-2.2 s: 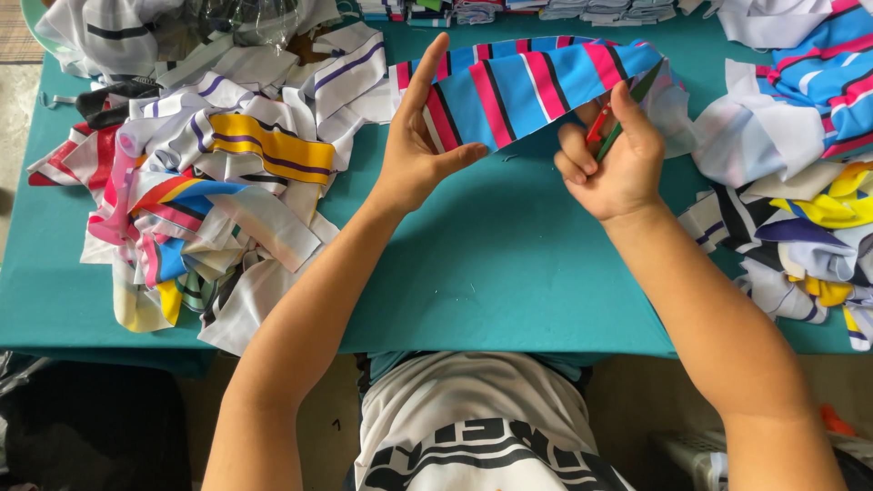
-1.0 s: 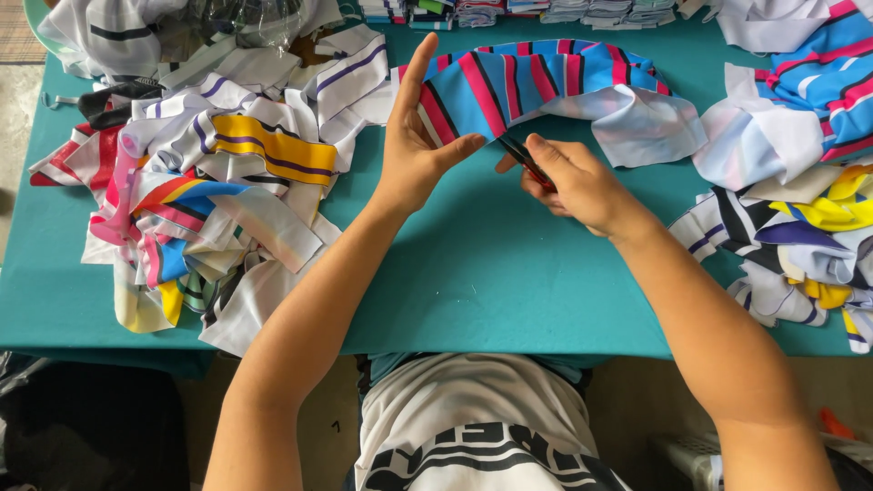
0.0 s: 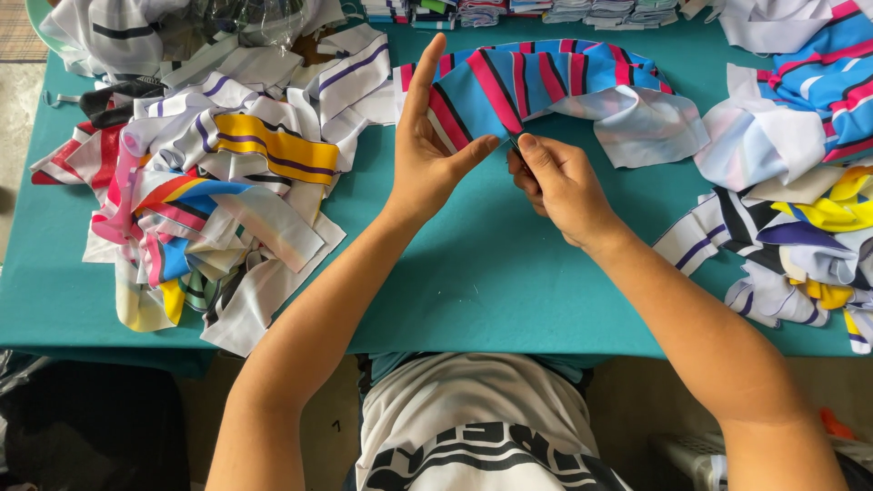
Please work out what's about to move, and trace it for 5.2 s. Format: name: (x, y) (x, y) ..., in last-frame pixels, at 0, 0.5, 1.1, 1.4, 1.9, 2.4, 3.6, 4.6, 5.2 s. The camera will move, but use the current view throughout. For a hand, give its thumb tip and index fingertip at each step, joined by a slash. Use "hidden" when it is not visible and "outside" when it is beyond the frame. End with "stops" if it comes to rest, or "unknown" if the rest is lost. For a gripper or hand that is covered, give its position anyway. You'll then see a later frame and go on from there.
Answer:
left hand: (499, 137)/(437, 46) (499, 138)/(437, 45) (500, 138)/(438, 46) (502, 140)/(441, 45) (497, 135)/(436, 45) (503, 141)/(443, 48) (503, 143)/(443, 48) (505, 145)/(443, 48) (511, 151)/(453, 52)

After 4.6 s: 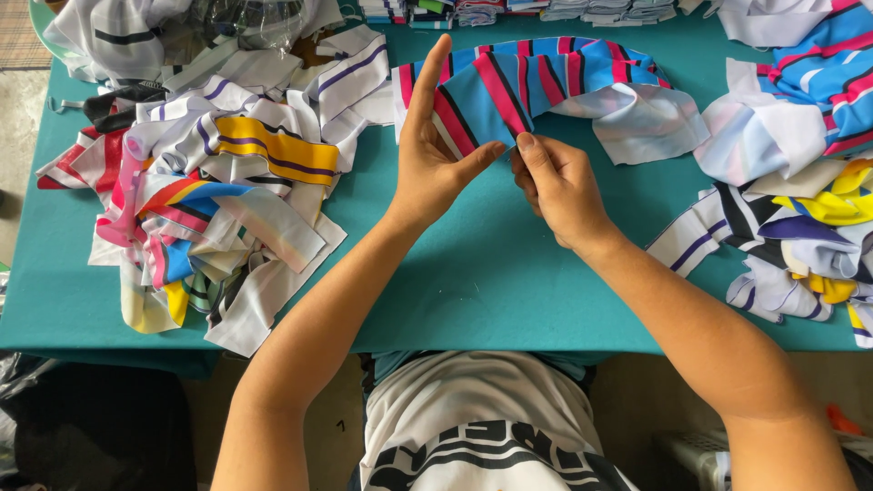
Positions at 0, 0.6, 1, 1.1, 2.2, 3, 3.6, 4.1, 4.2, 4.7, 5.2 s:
left hand: (503, 144)/(440, 48) (510, 149)/(450, 52) (509, 149)/(450, 52) (512, 150)/(453, 52) (515, 154)/(460, 51) (519, 155)/(467, 54) (520, 159)/(473, 58) (521, 163)/(478, 58) stops
right hand: (524, 137)/(519, 177) (525, 136)/(520, 178) (526, 136)/(526, 179) (527, 136)/(536, 180) stops

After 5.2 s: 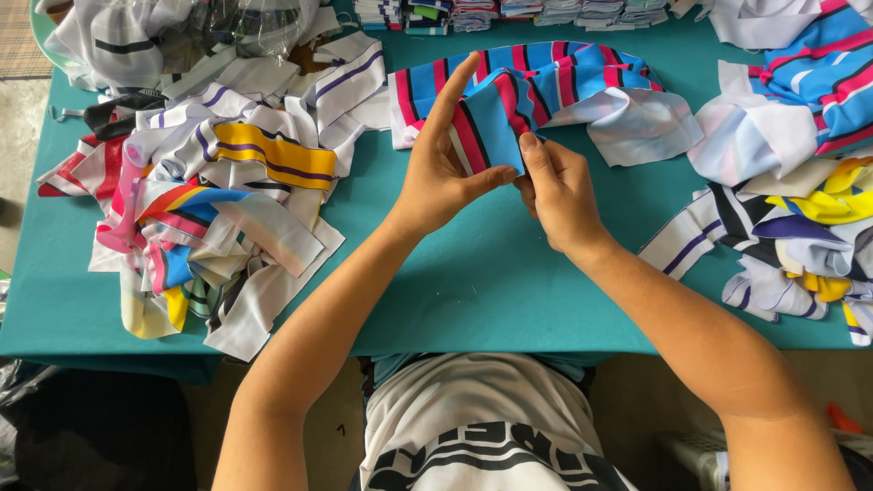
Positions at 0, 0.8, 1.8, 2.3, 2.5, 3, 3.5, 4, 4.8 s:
blue fabric piece with pink and black stripes: (529, 100) (532, 100) (535, 101) (537, 102) (536, 102) (536, 103) (526, 103) (538, 67) (539, 111)
red-handled thread snips: (528, 161) (530, 165) (532, 169) (535, 173) (534, 173) (534, 174) (624, 85) (697, 61) (667, 89)
left hand: (518, 168)/(471, 63) (523, 174)/(480, 66) (525, 180)/(487, 72) (526, 183)/(497, 78) (526, 183)/(498, 78) (524, 184)/(499, 80) (430, 95)/(444, 75) (397, 93)/(394, 33) (450, 119)/(452, 88)
right hand: (527, 138)/(539, 182) (533, 135)/(546, 178) (535, 135)/(547, 180) (538, 133)/(551, 178) (537, 132)/(549, 178) (537, 132)/(544, 175) (567, 120)/(619, 69) (671, 57)/(686, 55) (624, 89)/(646, 70)

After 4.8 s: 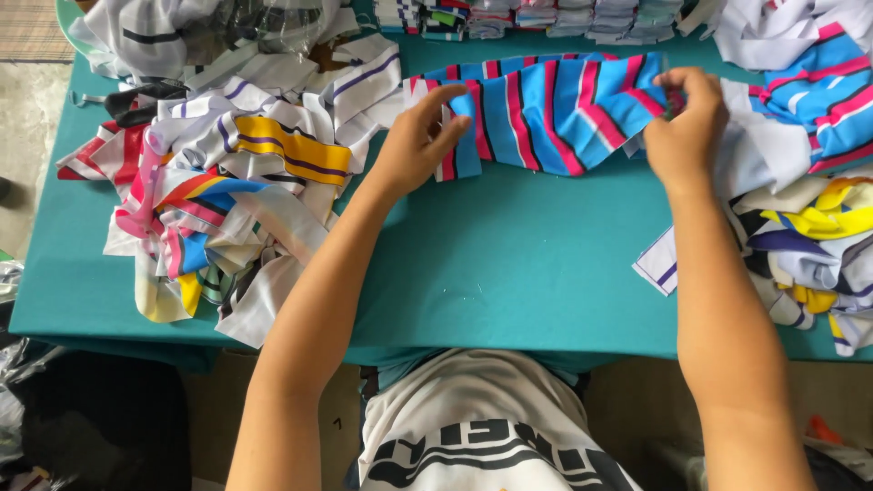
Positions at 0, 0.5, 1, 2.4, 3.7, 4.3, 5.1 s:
blue fabric piece with pink and black stripes: (552, 116) (555, 111) (554, 116) (550, 104) (566, 95) (551, 101) (552, 100)
red-handled thread snips: (675, 101) (671, 94) (667, 89) (532, 150) (531, 141) (534, 158) (540, 159)
left hand: (467, 120)/(469, 90) (459, 124)/(479, 105) (459, 120)/(474, 94) (504, 147)/(486, 73) (500, 109)/(495, 85) (519, 128)/(514, 90) (522, 139)/(513, 86)
right hand: (634, 99)/(656, 82) (647, 91)/(656, 85) (659, 116)/(661, 81) (544, 133)/(529, 184) (536, 118)/(531, 154) (539, 134)/(535, 167) (546, 133)/(547, 172)

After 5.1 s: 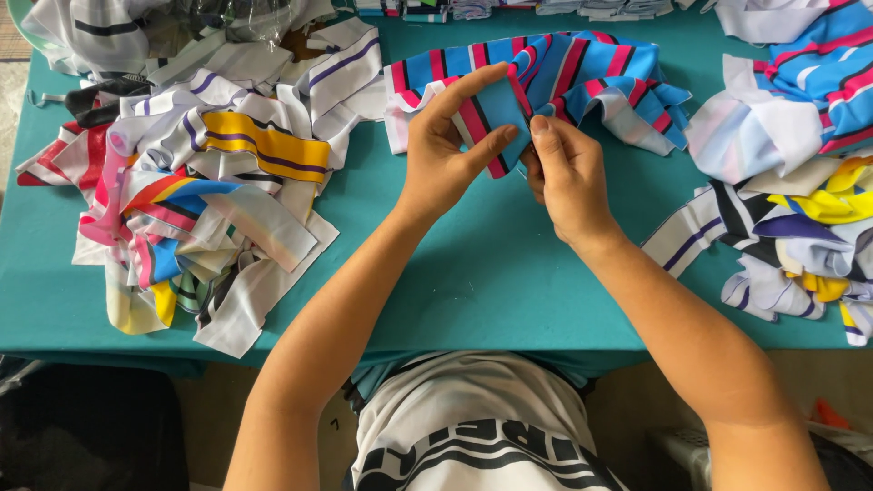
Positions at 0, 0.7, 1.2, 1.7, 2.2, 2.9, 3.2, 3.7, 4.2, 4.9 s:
left hand: (511, 129)/(499, 71) (516, 129)/(501, 66) (514, 131)/(498, 64) (514, 133)/(497, 65) (512, 135)/(498, 64) (521, 143)/(513, 72) (522, 140)/(509, 69) (527, 143)/(514, 73) (529, 150)/(522, 78) (532, 152)/(516, 69)

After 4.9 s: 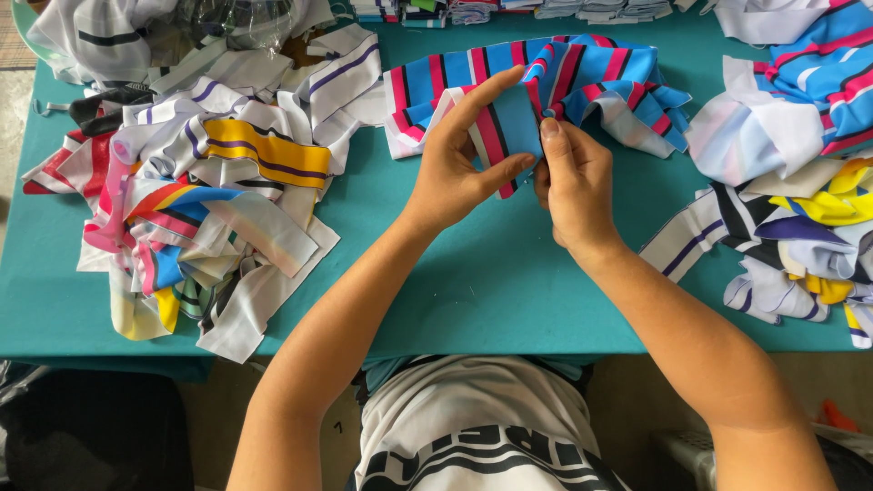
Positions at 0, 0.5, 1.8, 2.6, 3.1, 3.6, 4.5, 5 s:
blue fabric piece with pink and black stripes: (550, 89) (548, 88) (553, 90) (555, 91) (550, 92) (523, 106) (539, 92) (552, 117)
red-handled thread snips: hidden hidden (549, 161) (554, 162) (550, 147) (640, 95) (692, 72) (664, 91)
left hand: (530, 156)/(514, 74) (535, 159)/(517, 78) (543, 172)/(531, 85) (546, 178)/(537, 85) (536, 167)/(523, 77) (406, 75)/(401, 43) (435, 72)/(449, 46) (487, 131)/(494, 109)
right hand: (549, 124)/(546, 165) (551, 122)/(548, 164) (558, 118)/(554, 164) (562, 118)/(553, 161) (553, 117)/(554, 160) (616, 107)/(623, 91) (673, 73)/(673, 53) (644, 92)/(649, 82)

